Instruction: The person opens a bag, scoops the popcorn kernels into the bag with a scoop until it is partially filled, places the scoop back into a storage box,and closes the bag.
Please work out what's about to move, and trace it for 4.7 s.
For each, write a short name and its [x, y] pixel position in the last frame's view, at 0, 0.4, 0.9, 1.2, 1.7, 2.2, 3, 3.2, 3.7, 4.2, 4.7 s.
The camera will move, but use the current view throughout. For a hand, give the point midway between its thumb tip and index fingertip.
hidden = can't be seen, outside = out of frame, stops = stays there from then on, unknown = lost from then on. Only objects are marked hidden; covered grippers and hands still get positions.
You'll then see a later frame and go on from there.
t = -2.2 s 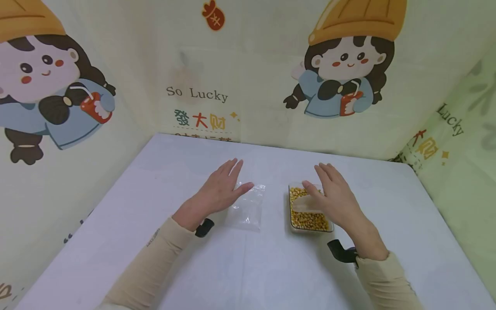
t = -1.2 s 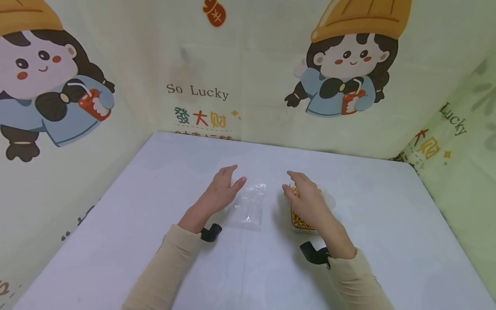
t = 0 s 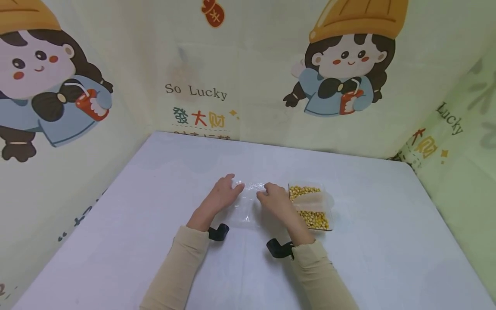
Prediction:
clear plastic zip bag: [247, 205] [247, 204] [247, 202] [248, 200] [249, 202] [249, 204] [254, 204] [256, 201] [256, 195] [263, 192] [271, 193]
left hand: [237, 180] [233, 181] [232, 179] [233, 178] [236, 178] [238, 175] [256, 181] [251, 179] [253, 180] [266, 189] [274, 200]
right hand: [261, 192] [261, 188] [261, 187] [263, 187] [263, 185] [263, 184] [265, 181] [267, 179] [267, 180] [267, 186] [272, 190]

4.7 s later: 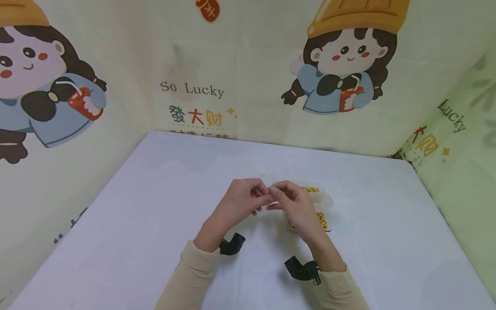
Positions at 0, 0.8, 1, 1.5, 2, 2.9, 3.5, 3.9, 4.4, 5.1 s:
left hand: [271, 201] [272, 198] [271, 198] [269, 200] [272, 202] [263, 199] [255, 192] [259, 193] [266, 196] [247, 195]
right hand: [269, 191] [272, 192] [272, 193] [273, 195] [273, 197] [277, 198] [281, 198] [281, 198] [281, 198] [287, 194]

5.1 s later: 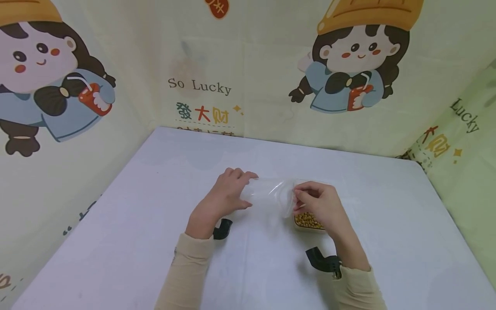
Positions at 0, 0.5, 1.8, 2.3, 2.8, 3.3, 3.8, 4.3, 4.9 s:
left hand: [253, 193] [262, 196] [282, 204] [283, 204] [280, 201] [278, 201] stops
right hand: [294, 193] [294, 193] [288, 198] [288, 198] [309, 189] [332, 187] [351, 187] [367, 188] [363, 192]

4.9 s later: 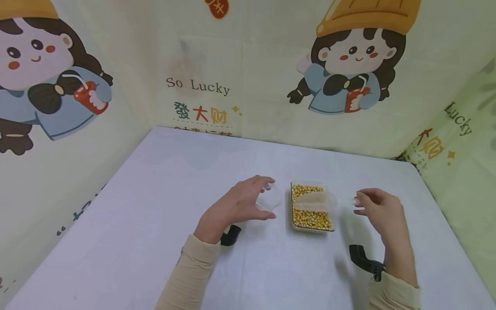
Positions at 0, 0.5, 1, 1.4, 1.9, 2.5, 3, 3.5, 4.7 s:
translucent plastic scoop: [320, 201] [319, 201] [320, 200] [322, 199] [328, 199] [341, 199] [344, 201] [336, 203] [321, 205]
right hand: [360, 193] [345, 196] [346, 193] [351, 194] [356, 192] [368, 187] [369, 187] [359, 190] [342, 196]

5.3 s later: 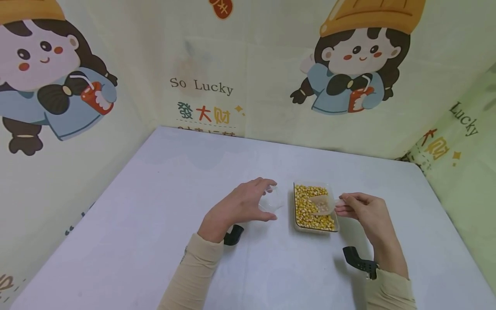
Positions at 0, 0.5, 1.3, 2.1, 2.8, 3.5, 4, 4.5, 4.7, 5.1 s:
clear plastic zip bag: [270, 201] [270, 200] [271, 200] [274, 200] [275, 201] [277, 203] [279, 204] stops
translucent plastic scoop: [325, 205] [325, 204] [326, 202] [330, 200] [329, 199] [326, 196] [315, 197] [308, 197] stops
left hand: [276, 202] [275, 202] [275, 202] [278, 202] [279, 204] [283, 205] [286, 206] stops
right hand: [345, 196] [347, 195] [352, 194] [358, 194] [359, 193] [357, 189] [344, 188] [336, 189] stops

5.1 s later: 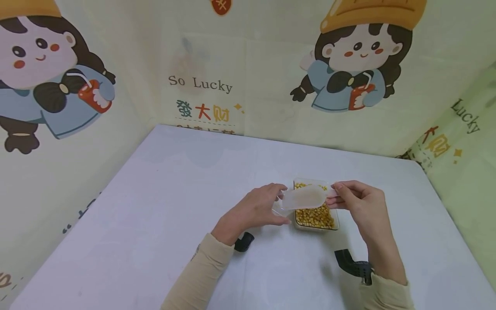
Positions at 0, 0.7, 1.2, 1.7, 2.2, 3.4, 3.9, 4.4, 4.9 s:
translucent plastic scoop: [306, 197] [315, 195] [328, 195] [336, 195] [341, 196] [334, 200] [332, 201] stops
right hand: [334, 187] [343, 186] [358, 186] [367, 187] [370, 188] [360, 191] [356, 191] stops

